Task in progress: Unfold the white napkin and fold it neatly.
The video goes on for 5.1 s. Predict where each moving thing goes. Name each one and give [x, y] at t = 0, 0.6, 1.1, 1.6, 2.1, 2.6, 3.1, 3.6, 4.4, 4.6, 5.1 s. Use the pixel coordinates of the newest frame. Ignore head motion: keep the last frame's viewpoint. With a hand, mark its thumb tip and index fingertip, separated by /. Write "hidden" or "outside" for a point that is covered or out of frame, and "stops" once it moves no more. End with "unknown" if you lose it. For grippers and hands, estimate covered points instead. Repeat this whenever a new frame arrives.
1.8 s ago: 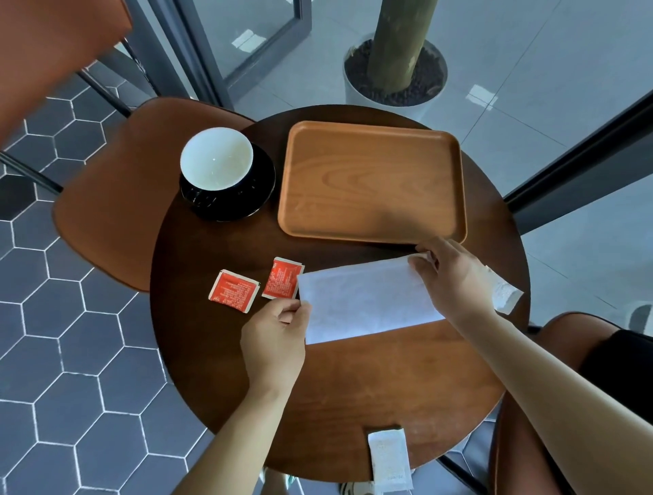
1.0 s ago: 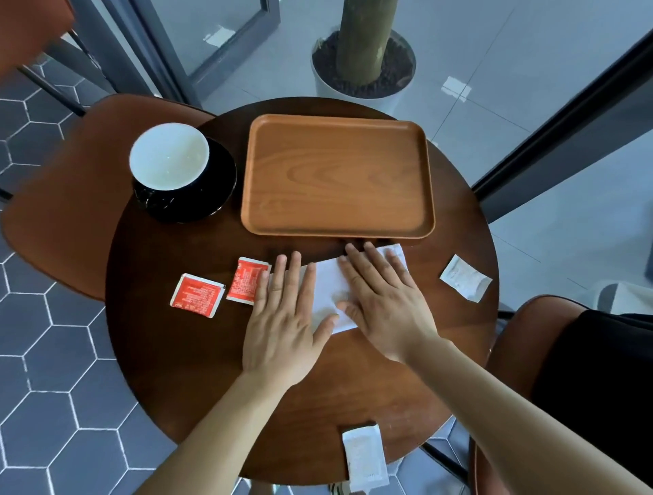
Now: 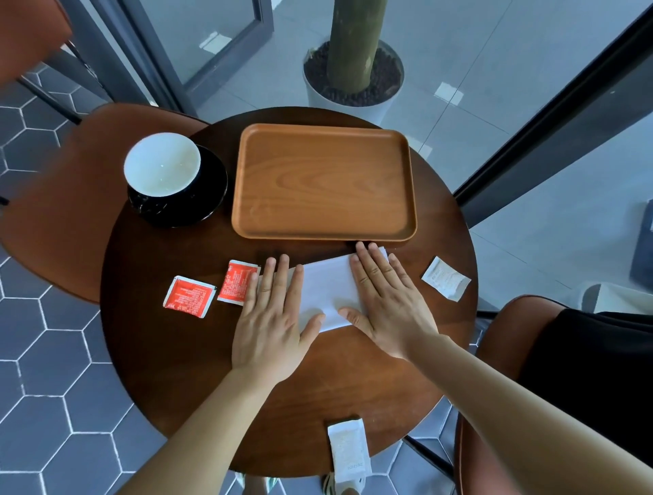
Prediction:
white cloth napkin: [329, 295] [329, 295] [329, 295] [327, 293] [327, 293] [312, 297] [338, 290] [357, 277] [376, 285] stops
left hand: [320, 310]/[293, 266] [273, 325]/[246, 312] [273, 315]/[252, 311] [274, 320]/[275, 318] [271, 320]/[273, 314] [250, 304]/[259, 304] [325, 291]/[320, 277] [375, 311]/[385, 304] [375, 299]/[354, 259] [373, 302]/[356, 260] [353, 305]/[331, 284]
right hand: [343, 305]/[358, 255] [354, 315]/[366, 267] [319, 273]/[315, 250] [308, 266]/[303, 242] [307, 279]/[304, 249] [364, 307]/[359, 295] [327, 247]/[335, 277] [377, 252]/[387, 270] [399, 275]/[393, 249] [389, 294]/[388, 264] [388, 284]/[388, 259]

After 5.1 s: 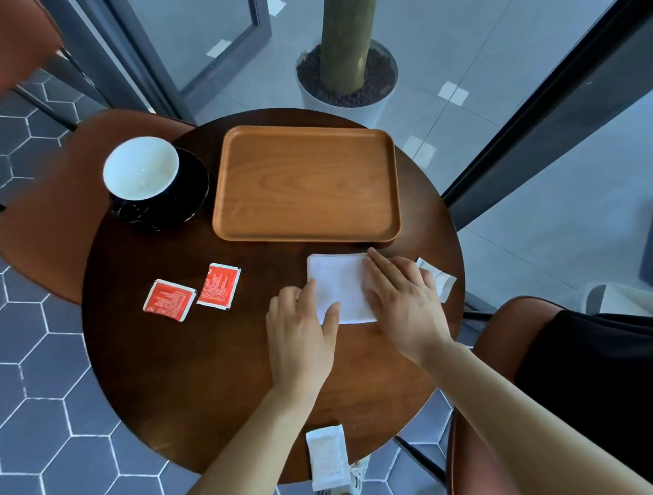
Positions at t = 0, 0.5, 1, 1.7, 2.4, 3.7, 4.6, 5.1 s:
white cloth napkin: [345, 289] [353, 290] [334, 288] [265, 243] [274, 178] [257, 150] stops
left hand: [333, 307]/[312, 287] [328, 304]/[326, 292] [320, 278]/[313, 253] [253, 257]/[238, 221] [265, 190]/[253, 161] [250, 193]/[251, 175] [254, 196]/[253, 178] [258, 185]/[256, 164]
right hand: [371, 287]/[371, 260] [372, 287]/[373, 253] [369, 278]/[367, 272] [301, 260]/[313, 245] [297, 189]/[308, 183] [284, 184]/[279, 177] [285, 183]/[279, 176] [278, 180]/[273, 169]

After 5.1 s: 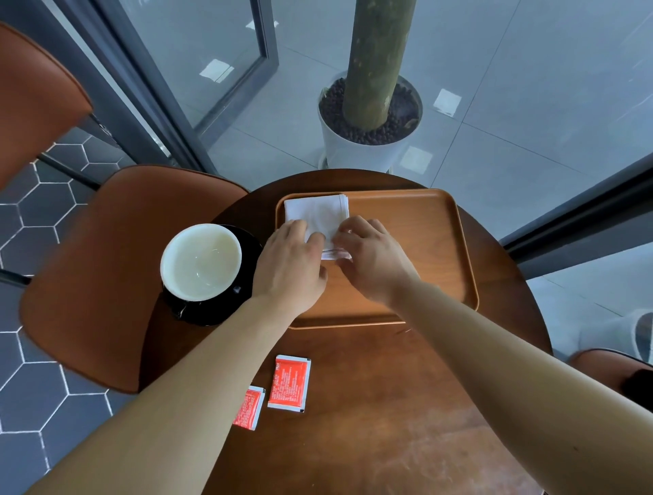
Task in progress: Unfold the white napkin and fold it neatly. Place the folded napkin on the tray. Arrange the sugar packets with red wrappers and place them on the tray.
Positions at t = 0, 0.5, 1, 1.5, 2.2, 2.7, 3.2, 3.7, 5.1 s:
red sugar packet: [248, 407] [248, 407] [242, 408] [236, 408] [290, 421] [325, 440] [316, 431] [279, 439] [282, 451]
red sugar packet: [289, 384] [289, 384] [289, 384] [289, 384] [312, 376] [351, 398] [347, 396] [341, 389] [331, 437]
white and brown sugar packet: outside outside outside outside [372, 438] stops
white and brown sugar packet: [522, 352] [522, 352] [522, 352] [522, 352] [518, 357] [391, 396] [376, 407] hidden [350, 391]
left hand: [322, 264]/[316, 239] [321, 287]/[318, 254] [260, 379]/[255, 345] [264, 437]/[257, 388] [313, 427]/[291, 373] [345, 447]/[323, 391] [322, 453]/[305, 416] [256, 433]/[271, 434] [286, 473]/[263, 444]
right hand: [341, 256]/[334, 243] [349, 268]/[345, 242] [383, 386]/[377, 358] outside/[406, 481] [469, 411]/[512, 363] [384, 462]/[400, 404] [370, 438]/[379, 389] [354, 403]/[357, 388] [333, 406]/[321, 403]

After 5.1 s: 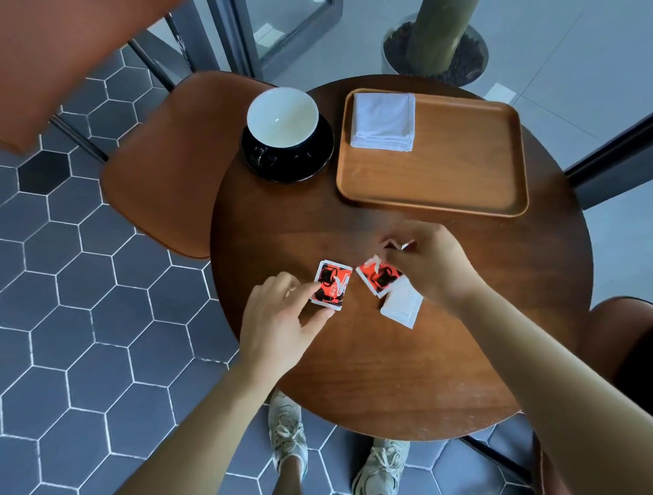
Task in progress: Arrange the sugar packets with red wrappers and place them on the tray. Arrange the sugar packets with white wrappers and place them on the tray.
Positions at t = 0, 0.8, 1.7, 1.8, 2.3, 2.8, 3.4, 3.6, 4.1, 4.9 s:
red sugar packet: [332, 285] [330, 291] [334, 293] [335, 293] [337, 286] [374, 216] hidden hidden hidden hidden
red sugar packet: [379, 275] [349, 280] [336, 287] [337, 286] [339, 284] [375, 213] [360, 174] stops
white and brown sugar packet: [400, 245] [420, 264] stops
left hand: [331, 308]/[312, 286] [316, 285]/[307, 266] [323, 280]/[317, 274] [326, 280]/[325, 280] [328, 278]/[323, 279] [338, 231]/[326, 218] [338, 237]/[317, 205] stops
right hand: [384, 252]/[375, 242] [350, 267]/[336, 253] [337, 294]/[352, 285] [338, 293]/[353, 285] [349, 274]/[365, 262] [387, 205]/[380, 214] [369, 161]/[365, 171] [370, 163]/[371, 178] [382, 169]/[381, 166] [435, 230]/[433, 215]

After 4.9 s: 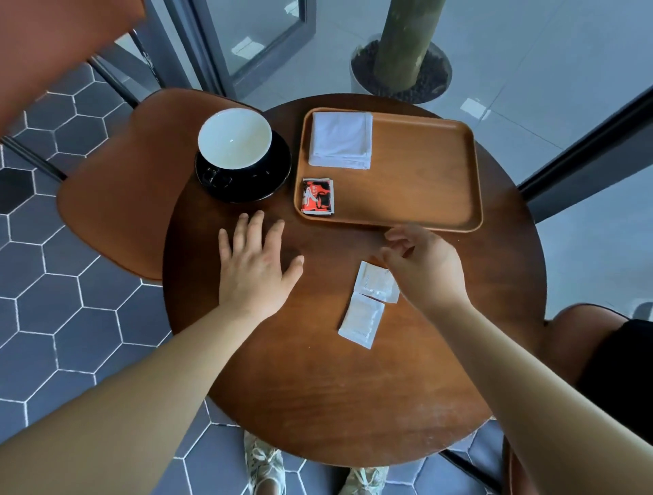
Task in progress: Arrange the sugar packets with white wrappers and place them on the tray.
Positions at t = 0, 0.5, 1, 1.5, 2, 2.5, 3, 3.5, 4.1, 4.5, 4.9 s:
white and brown sugar packet: [361, 319] [373, 313] [351, 308] [313, 299] [323, 305] [320, 317] [323, 314] [325, 318] [331, 321] [329, 320] [334, 315]
white and brown sugar packet: [377, 283] [393, 278] [400, 287] [399, 288] [401, 297] [404, 297] [342, 322] [332, 322] [333, 317] [331, 316] [336, 312]
left hand: [297, 256]/[275, 225] [387, 330]/[357, 295] [348, 316]/[340, 289] [296, 293]/[286, 277] [303, 321]/[318, 287] [321, 336]/[308, 310] [325, 345]/[313, 313] [313, 330]/[306, 304] [311, 322]/[307, 299] [327, 326]/[319, 306] [325, 299]/[313, 289]
right hand: [390, 248]/[388, 233] [402, 284]/[403, 261] [395, 321]/[398, 322] [420, 311]/[417, 306] [418, 292]/[406, 268] [413, 290]/[411, 286] [347, 296]/[347, 289] [357, 313]/[353, 322] [343, 313]/[344, 308] [341, 315]/[344, 308] [342, 310]/[351, 298]

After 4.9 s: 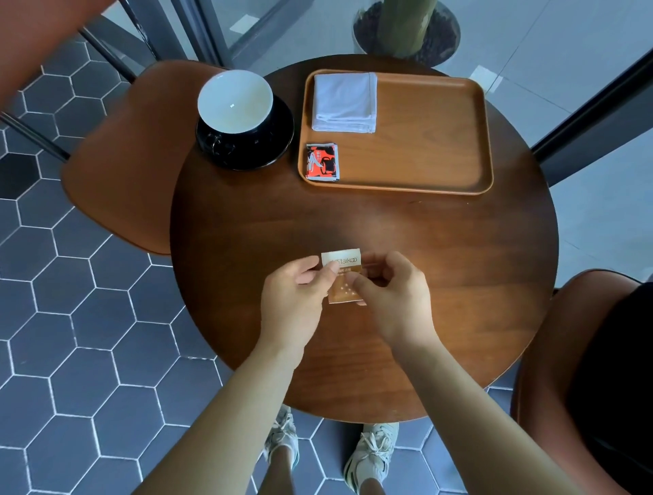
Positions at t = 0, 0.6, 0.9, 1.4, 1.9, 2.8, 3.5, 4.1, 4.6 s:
white and brown sugar packet: [343, 277] [337, 263] [344, 237] hidden hidden hidden hidden hidden hidden
white and brown sugar packet: [344, 276] [338, 262] [345, 236] [379, 151] [370, 166] hidden [356, 164] [350, 163] [348, 162]
left hand: [333, 262]/[321, 255] [326, 250]/[322, 242] [318, 225]/[316, 217] [316, 191]/[321, 175] [317, 185]/[322, 168] [308, 189]/[311, 174] [313, 190]/[315, 178] [315, 189]/[318, 172] [315, 186]/[319, 172]
right hand: [350, 274]/[359, 262] [352, 259]/[349, 251] [361, 235]/[358, 225] [390, 142]/[388, 140] [384, 154]/[387, 156] [350, 155]/[347, 154] [364, 163]/[372, 163] [359, 164]/[368, 162] [342, 158]/[349, 140]

